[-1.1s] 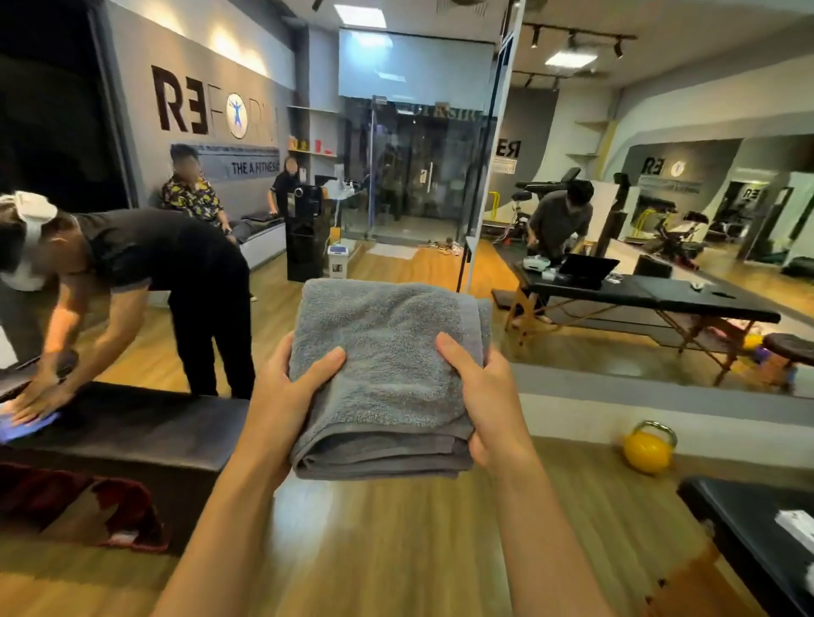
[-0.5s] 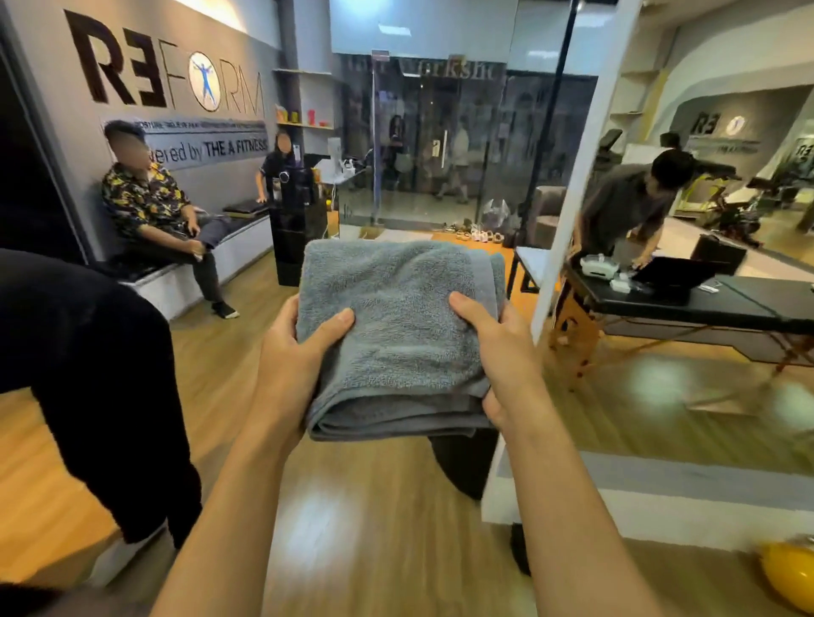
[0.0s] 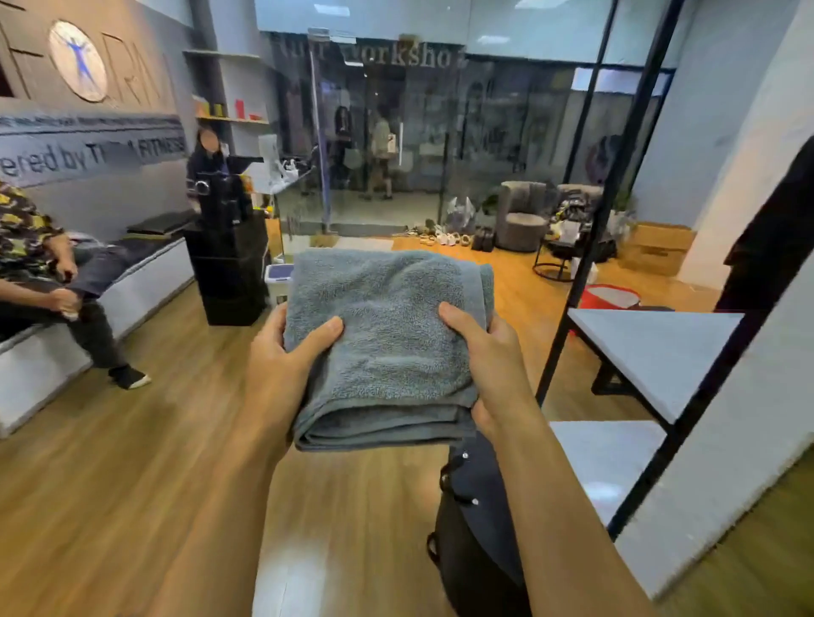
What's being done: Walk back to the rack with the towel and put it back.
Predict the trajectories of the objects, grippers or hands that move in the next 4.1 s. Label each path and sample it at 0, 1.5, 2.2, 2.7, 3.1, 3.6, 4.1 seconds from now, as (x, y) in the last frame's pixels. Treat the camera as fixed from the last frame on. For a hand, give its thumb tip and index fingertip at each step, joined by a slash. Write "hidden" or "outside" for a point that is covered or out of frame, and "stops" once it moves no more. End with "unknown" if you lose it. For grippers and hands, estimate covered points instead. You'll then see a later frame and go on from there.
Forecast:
folded gray towel: (388, 347) (626, 249) (645, 394) (655, 495) (665, 521) (661, 488) (657, 480)
left hand: (343, 312)/(334, 291) (629, 237)/(639, 237) (664, 384)/(678, 392) (682, 481)/(714, 499) (698, 510)/(726, 534) (679, 490)/(697, 508) (669, 475)/(692, 496)
right hand: (440, 300)/(440, 290) (634, 246)/(644, 250) (644, 393)/(648, 404) (654, 493)/(644, 509) (648, 516)/(653, 534) (642, 471)/(658, 486) (636, 469)/(651, 485)

